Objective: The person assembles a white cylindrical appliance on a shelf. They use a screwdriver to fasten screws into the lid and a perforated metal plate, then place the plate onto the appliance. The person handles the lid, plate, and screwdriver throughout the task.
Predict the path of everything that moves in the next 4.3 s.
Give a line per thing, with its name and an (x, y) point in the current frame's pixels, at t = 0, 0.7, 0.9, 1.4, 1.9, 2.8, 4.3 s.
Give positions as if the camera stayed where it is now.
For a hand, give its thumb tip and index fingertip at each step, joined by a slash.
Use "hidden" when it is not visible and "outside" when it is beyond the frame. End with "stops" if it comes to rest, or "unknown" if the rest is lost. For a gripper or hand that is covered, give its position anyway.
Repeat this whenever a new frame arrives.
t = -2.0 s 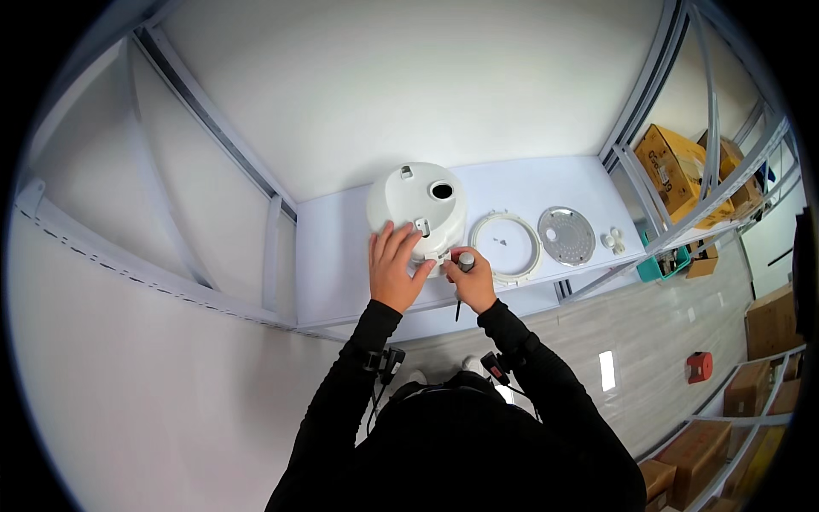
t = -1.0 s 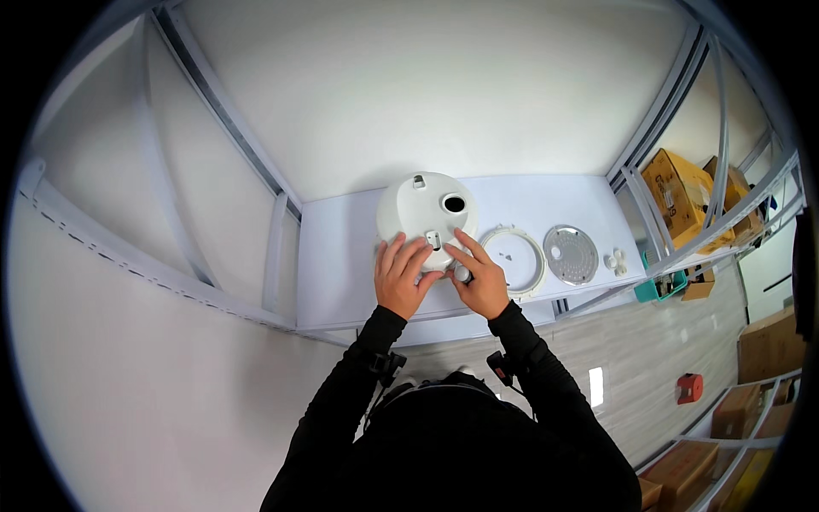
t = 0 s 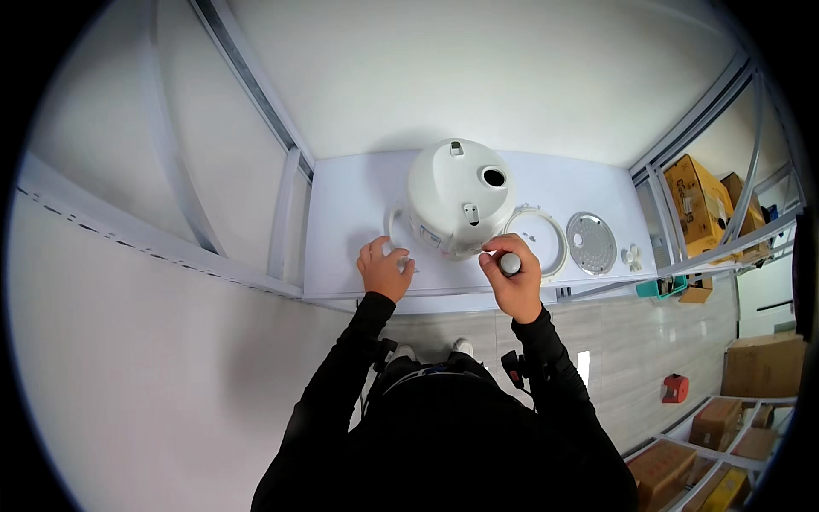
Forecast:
gray-handled screwdriver: (509, 264) (503, 280) (511, 285) (502, 289) (530, 326) (537, 382) (486, 313)
left hand: (408, 265)/(404, 255) (410, 262)/(408, 260) (417, 252)/(413, 248) (436, 258)/(440, 255) (461, 280)/(468, 279) (498, 302)/(507, 303) (474, 297)/(485, 286)
right hand: (482, 259)/(489, 248) (478, 274)/(483, 267) (487, 275)/(492, 270) (553, 293)/(539, 283) (577, 342)/(566, 329) (534, 411)/(545, 394) (478, 347)/(494, 328)

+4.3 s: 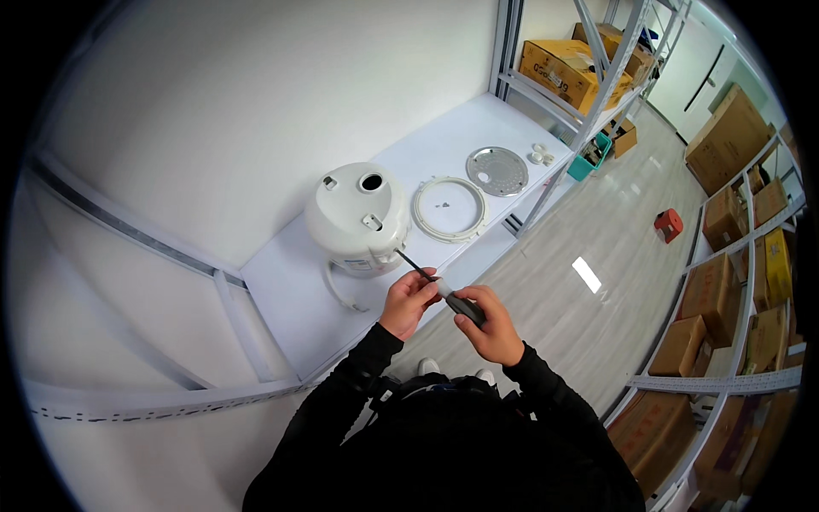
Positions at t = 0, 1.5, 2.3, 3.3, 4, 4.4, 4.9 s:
gray-handled screwdriver: (444, 289) (443, 289) (442, 294) (442, 294) (471, 279) (459, 251) (435, 192)
curved white plastic handle: (335, 289) (335, 289) (335, 289) (335, 289) (335, 289) (334, 288) (298, 279)
left hand: (430, 285)/(433, 271) (433, 282)/(438, 270) (433, 279)/(436, 274) (431, 286)/(434, 277) (349, 284)/(337, 282) (349, 295)/(335, 293) (313, 294)/(313, 295)
right hand: (459, 320)/(459, 296) (462, 307)/(461, 294) (454, 316)/(459, 291) (453, 312)/(452, 293) (484, 305)/(475, 275) (455, 276)/(459, 256) (424, 213)/(427, 199)

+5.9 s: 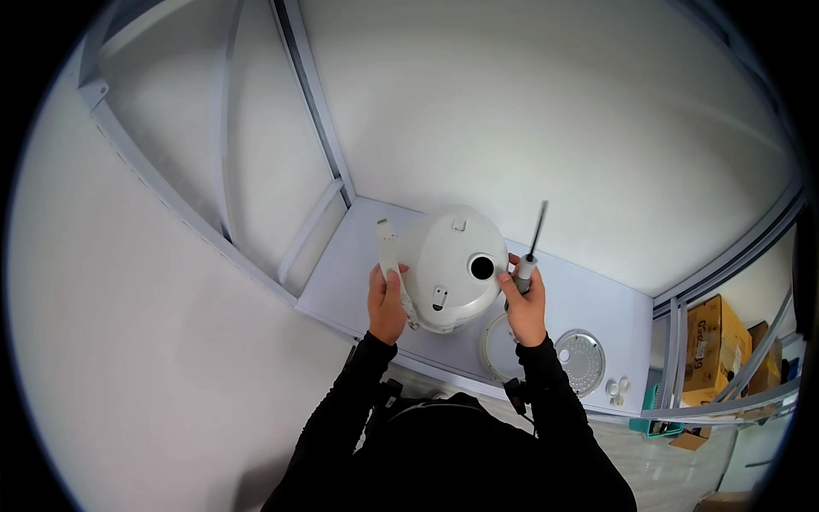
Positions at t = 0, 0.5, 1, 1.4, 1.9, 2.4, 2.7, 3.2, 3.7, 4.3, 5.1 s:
white rice cooker lid: (454, 265) (441, 267) (441, 266) (443, 270) (441, 268) (441, 267) (439, 266) (437, 267) (433, 261) stops
gray-handled screwdriver: (527, 264) (533, 281) (530, 286) (531, 290) (530, 289) (530, 291) (524, 290) (521, 290) (512, 288) (491, 273) (490, 275)
curved white plastic handle: (389, 262) (399, 338) (423, 328) (430, 316) (431, 306) (437, 294) (429, 288) (425, 273) (423, 254) (410, 250) (413, 250)
left hand: (391, 273)/(403, 269) (399, 288)/(393, 273) (438, 318)/(450, 308) (443, 299)/(453, 278) (437, 294)/(447, 275) (435, 300)/(439, 276) (426, 284)/(426, 260) (432, 269)/(431, 245) (413, 264)/(413, 254) (386, 288)/(387, 275) (390, 290)/(388, 283)
right hand: (502, 272)/(508, 268) (499, 290)/(514, 287) (497, 294)/(512, 292) (499, 297)/(513, 296) (496, 295)/(511, 292) (494, 296)/(510, 291) (491, 299)/(503, 287) (490, 298)/(498, 263) (482, 298)/(492, 260) (460, 298)/(473, 252) unknown

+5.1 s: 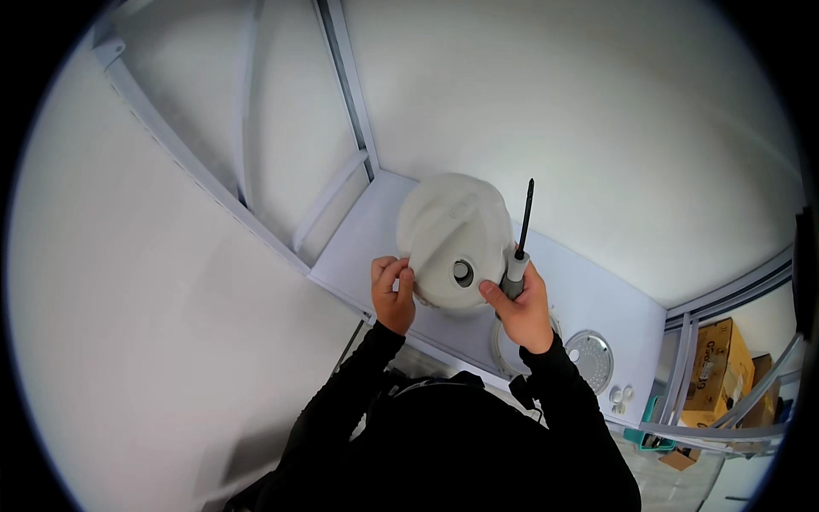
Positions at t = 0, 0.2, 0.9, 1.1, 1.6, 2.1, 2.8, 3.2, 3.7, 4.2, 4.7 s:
white rice cooker body: (448, 311) (448, 311) (448, 311) (448, 311) (433, 261) (434, 266) (442, 266) stops
white rice cooker lid: (454, 239) (454, 239) (411, 228) (402, 217) (395, 187) (415, 175) (473, 167) (469, 168) (463, 163) stops
gray-handled screwdriver: (515, 265) (515, 266) (473, 293) (480, 294) (439, 318) (420, 320) (379, 310) (393, 306) (425, 329) (550, 367) (593, 381)
curved white plastic handle: (439, 230) (440, 229) (384, 224) (381, 213) hidden hidden hidden hidden hidden hidden hidden
left hand: (409, 269)/(408, 261) (412, 271)/(407, 258) (413, 283)/(372, 245) (392, 268)/(368, 234) (378, 230)/(386, 216) (410, 271)/(402, 240) (409, 247)/(413, 232) (408, 264)/(407, 238) (412, 277)/(413, 268) (509, 340)/(514, 333) (521, 337)/(523, 331)

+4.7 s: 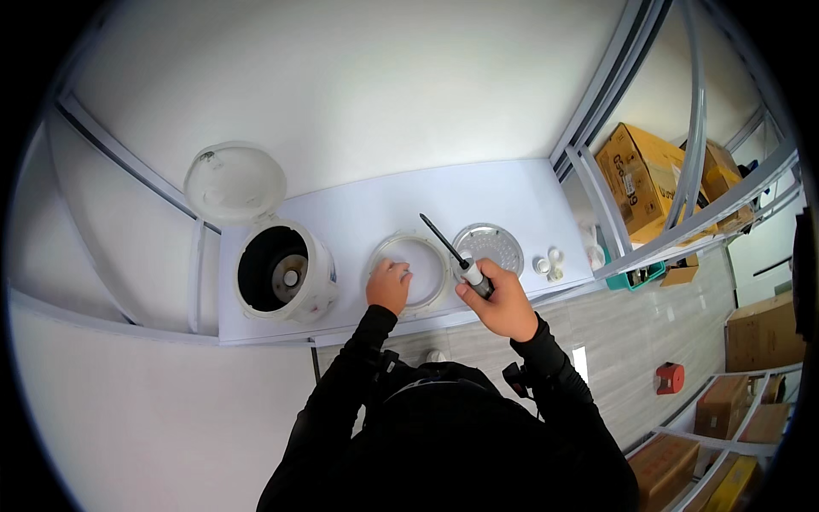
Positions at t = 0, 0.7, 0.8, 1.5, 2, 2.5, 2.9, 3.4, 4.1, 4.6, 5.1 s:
gray-handled screwdriver: (471, 273) (475, 259) (474, 258) (453, 256) (402, 271) (325, 279) (307, 279) (300, 278) (296, 265) (274, 249) (270, 245)
left hand: (409, 276)/(407, 270) (404, 269)/(401, 270) (405, 269)/(402, 270) (393, 243)/(393, 241) (328, 243)/(337, 240) (265, 246)/(276, 248) (263, 243)/(272, 242) (264, 233)/(274, 234) (262, 220)/(274, 221) (283, 232)/(298, 220) (282, 242)/(293, 219)
right hand: (459, 288)/(468, 280) (466, 275)/(471, 267) (464, 274)/(469, 266) (449, 277)/(451, 248) (413, 292)/(403, 262) (338, 301)/(327, 269) (315, 299)/(309, 271) (314, 307)/(308, 278) (308, 292)/(306, 265) (286, 285)/(278, 254) (278, 278)/(275, 251)

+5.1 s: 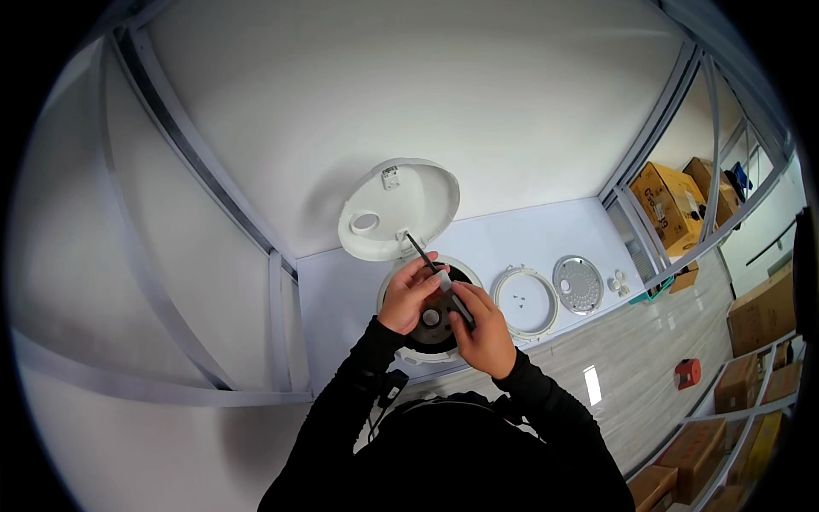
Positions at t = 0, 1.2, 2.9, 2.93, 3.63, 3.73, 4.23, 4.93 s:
gray-handled screwdriver: (444, 280) (438, 280) (436, 274) (436, 275) (502, 273) (543, 251) (604, 257) (591, 276)
left hand: (434, 278)/(434, 254) (427, 271)/(432, 255) (422, 268)/(432, 254) (421, 268)/(432, 253) (447, 286)/(442, 274) (484, 297)/(480, 281) (511, 308)/(508, 302) (527, 280)/(523, 276)
right hand: (455, 315)/(454, 285) (454, 312)/(461, 285) (463, 294)/(454, 284) (465, 292)/(454, 283) (523, 304)/(522, 270) (550, 290)/(554, 256) (604, 291)/(606, 264) (601, 295)/(597, 277)

